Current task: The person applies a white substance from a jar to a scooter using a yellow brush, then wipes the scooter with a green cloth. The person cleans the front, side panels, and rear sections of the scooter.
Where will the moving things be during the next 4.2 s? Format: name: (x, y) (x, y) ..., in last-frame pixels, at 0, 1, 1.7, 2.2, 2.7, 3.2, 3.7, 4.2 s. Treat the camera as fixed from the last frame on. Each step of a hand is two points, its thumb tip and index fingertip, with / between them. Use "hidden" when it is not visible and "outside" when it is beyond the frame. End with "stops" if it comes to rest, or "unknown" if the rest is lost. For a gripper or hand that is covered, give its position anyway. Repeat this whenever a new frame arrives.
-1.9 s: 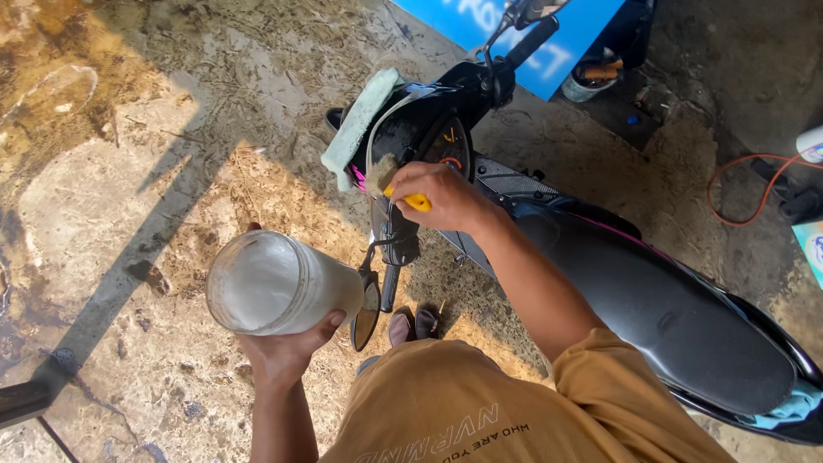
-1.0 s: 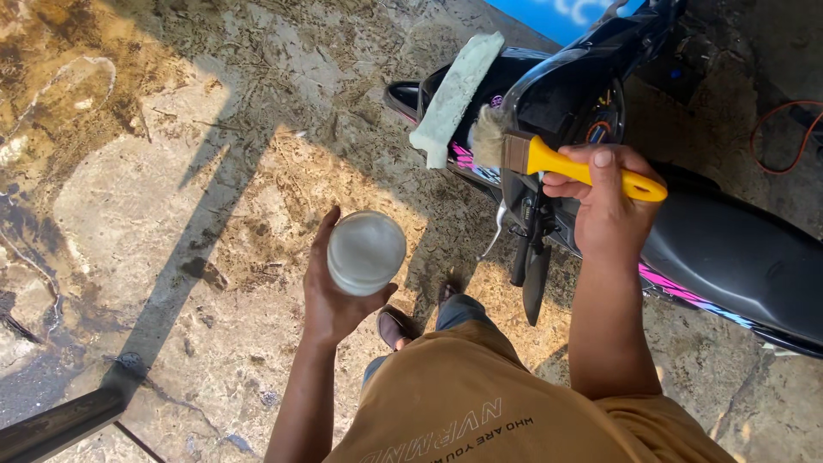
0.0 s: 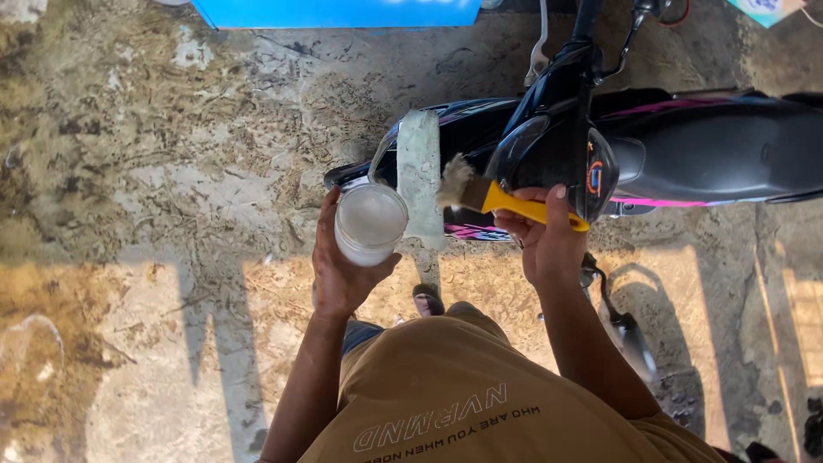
clear jar of white paste: (370, 224) (372, 139) (392, 81) (381, 64) (394, 60) (393, 66) (396, 79) (400, 79)
yellow-handled paintbrush: (507, 203) (509, 195) (509, 177) (504, 218) (520, 205) (494, 203) (470, 233) (471, 189)
left hand: (398, 256)/(341, 197) (373, 186)/(375, 104) (375, 127)/(411, 51) (368, 106)/(409, 37) (375, 101)/(421, 32) (371, 107)/(423, 44) (374, 118)/(430, 59) (374, 117)/(428, 57)
right hand: (560, 192)/(527, 197) (469, 195)/(479, 197) (477, 168)/(486, 171) (499, 187)/(505, 198) (497, 183)/(501, 190) (474, 187)/(479, 194) (448, 208)/(459, 209) (442, 182)/(452, 186)

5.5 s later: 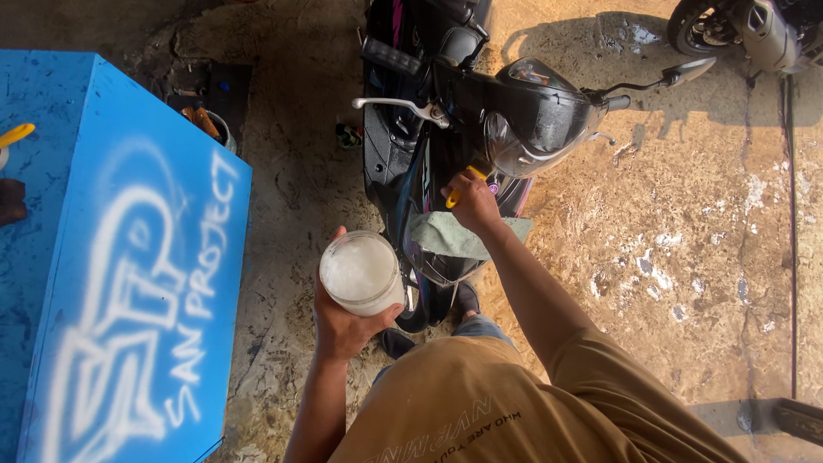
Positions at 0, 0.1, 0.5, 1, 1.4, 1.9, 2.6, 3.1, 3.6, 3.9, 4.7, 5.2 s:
clear jar of white paste: (361, 273) (363, 278) (398, 268) (433, 255) (378, 262) (312, 246) (287, 206) (293, 116) (249, 24) outside outside outside
yellow-handled paintbrush: (468, 179) (464, 178) (479, 179) (511, 94) (465, 200) (419, 174) (428, 152) (381, 175) (364, 152) (370, 131) (388, 85) (362, 101)
left hand: (400, 309)/(343, 238) (401, 310)/(345, 237) (433, 301)/(380, 226) (474, 282)/(412, 212) (420, 283)/(355, 226) (344, 280)/(301, 212) (315, 238)/(281, 171) (310, 147)/(291, 85) (264, 55)/outside (244, 12)/outside outside outside
right hand: (441, 193)/(449, 191) (449, 183)/(455, 180) (468, 173)/(472, 178) (501, 89)/(493, 83) (453, 218)/(458, 213) (396, 203)/(400, 198) (405, 174)/(407, 172) (392, 170)/(394, 165) (369, 153)/(373, 159) (377, 135)/(380, 141) (387, 77)/(390, 88) (362, 97)/(367, 103)

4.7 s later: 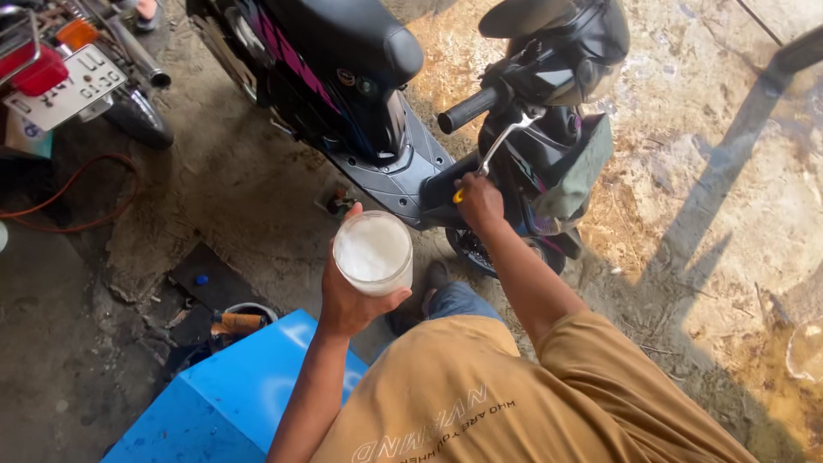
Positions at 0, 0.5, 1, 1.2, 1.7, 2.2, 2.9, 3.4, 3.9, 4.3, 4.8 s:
clear jar of white paste: (373, 253) (367, 224) (354, 243) (349, 241) (338, 217) (330, 246) (342, 190) (345, 196) (323, 185) (347, 176) (375, 174)
yellow-handled paintbrush: (460, 194) (455, 230) (473, 254) (486, 241) (457, 234) (432, 231) (443, 221) (405, 274) (411, 287) (419, 259) (481, 257)
left hand: (408, 297)/(358, 220) (405, 265)/(352, 187) (386, 274)/(342, 191) (380, 282)/(336, 203) (369, 260)/(326, 181) (352, 287)/(316, 202) (344, 234)/(340, 156) (334, 238)/(357, 168) (333, 228)/(333, 159) (359, 213)/(353, 154) (385, 208)/(392, 156)
right hand: (455, 190)/(462, 194) (453, 228)/(457, 227) (478, 244)/(476, 243) (487, 243)/(488, 243) (466, 218)/(457, 218) (469, 215)/(441, 218) (466, 236)/(453, 225) (424, 288)/(415, 276) (426, 283)/(418, 278) (439, 263)/(430, 255) (495, 277)/(487, 264)

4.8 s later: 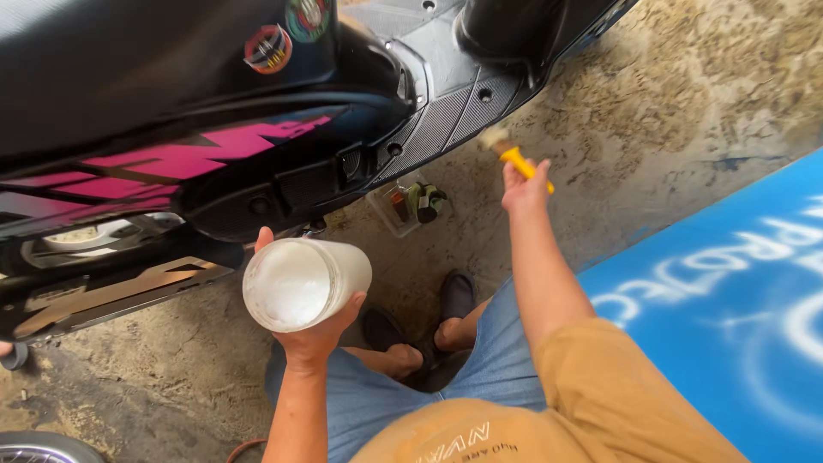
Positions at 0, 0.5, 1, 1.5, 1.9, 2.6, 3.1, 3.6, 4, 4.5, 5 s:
clear jar of white paste: (304, 283) (339, 245) (397, 240) (422, 231) (435, 221) (424, 216) (441, 218) (450, 219) (436, 212) (422, 222) (417, 221)
yellow-handled paintbrush: (517, 159) (482, 166) (489, 173) (458, 212) (465, 214) (456, 221) (466, 242) (462, 253) (466, 255) (459, 263) (436, 237)
green and grey microfiber cloth: (428, 202) (428, 202) (428, 202) (428, 202) (428, 202) (428, 202) (428, 202) (428, 202) (485, 224) (481, 215) (481, 215)
left hand: (366, 289)/(286, 244) (395, 257)/(327, 205) (425, 268)/(378, 219) (444, 253)/(401, 219) (445, 240)/(419, 208) (449, 223)/(406, 207) (461, 232)/(421, 208) (462, 236)/(429, 206) (458, 226)/(421, 208) (443, 231)/(399, 209) (440, 234)/(397, 210)
right hand: (553, 156)/(530, 156) (494, 163)/(483, 168) (509, 151)/(495, 165) (442, 209)/(444, 212) (457, 205)/(453, 205) (448, 226)/(452, 208) (459, 249)/(461, 239) (462, 275)/(456, 252) (480, 222)/(487, 218) (444, 253)/(455, 234) (448, 238)/(455, 229)

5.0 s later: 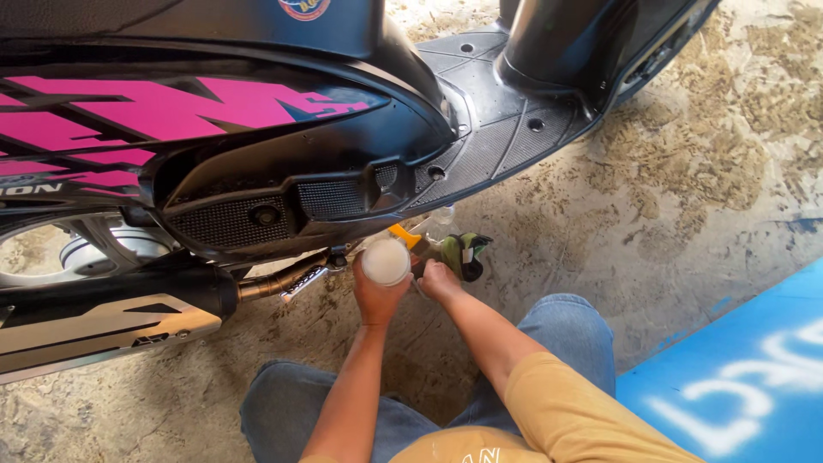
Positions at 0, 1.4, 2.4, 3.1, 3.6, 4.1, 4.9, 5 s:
clear jar of white paste: (386, 261) (430, 284) (432, 303) (432, 290) (490, 365) stops
green and grey microfiber cloth: (459, 253) (469, 267) (452, 283) (456, 265) (494, 268) (482, 253) (444, 297) (417, 301)
left hand: (411, 275)/(366, 249) (424, 291)/(393, 271) (437, 307)/(420, 274) (430, 298)/(392, 258) (461, 266)/(470, 234) (410, 235)/(451, 217) (258, 256)/(296, 239) (189, 281)/(218, 254)
right hand: (422, 276)/(429, 266) (442, 298)/(449, 281) (449, 314)/(458, 261) (470, 260)/(471, 247) (501, 287)/(502, 262) (542, 272)/(539, 262) (604, 218)/(594, 216) (614, 217)/(610, 211)

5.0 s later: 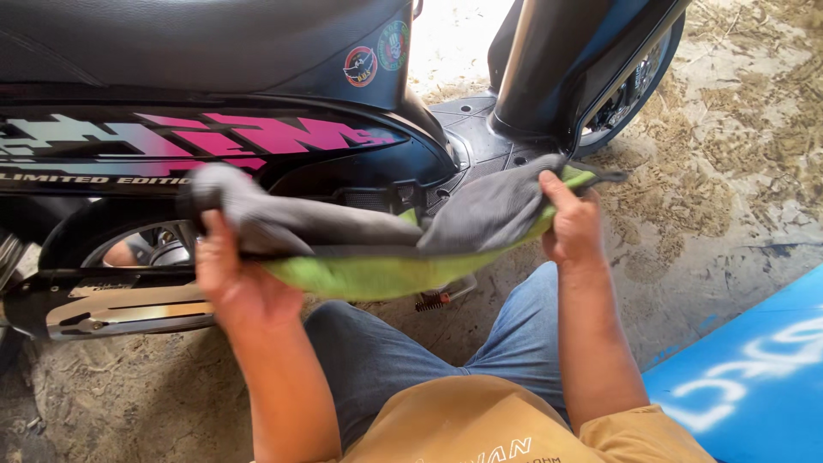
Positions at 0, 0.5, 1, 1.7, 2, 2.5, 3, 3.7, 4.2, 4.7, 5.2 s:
green and grey microfiber cloth: (392, 238) (315, 218) (309, 125) (244, 180) (335, 190) (310, 215) (295, 188) (347, 191) (369, 180) (363, 220) (363, 220)
left hand: (208, 224)/(231, 203) (125, 258)/(79, 241) (266, 108)/(250, 81) (153, 166)/(85, 147) (323, 180)/(299, 160) (276, 191)/(242, 179) (235, 164)/(202, 164) (339, 194)/(312, 182) (358, 214)/(339, 204) (341, 221)/(330, 214) (343, 233)/(333, 221)
right hand: (551, 179)/(548, 175) (592, 138)/(554, 129) (360, 146)/(368, 96) (295, 204)/(281, 168) (399, 180)/(396, 131) (351, 212)/(334, 196) (330, 205)/(316, 182) (353, 190)/(337, 153) (344, 196)/(329, 146) (376, 238)/(355, 208) (368, 235)/(347, 207)

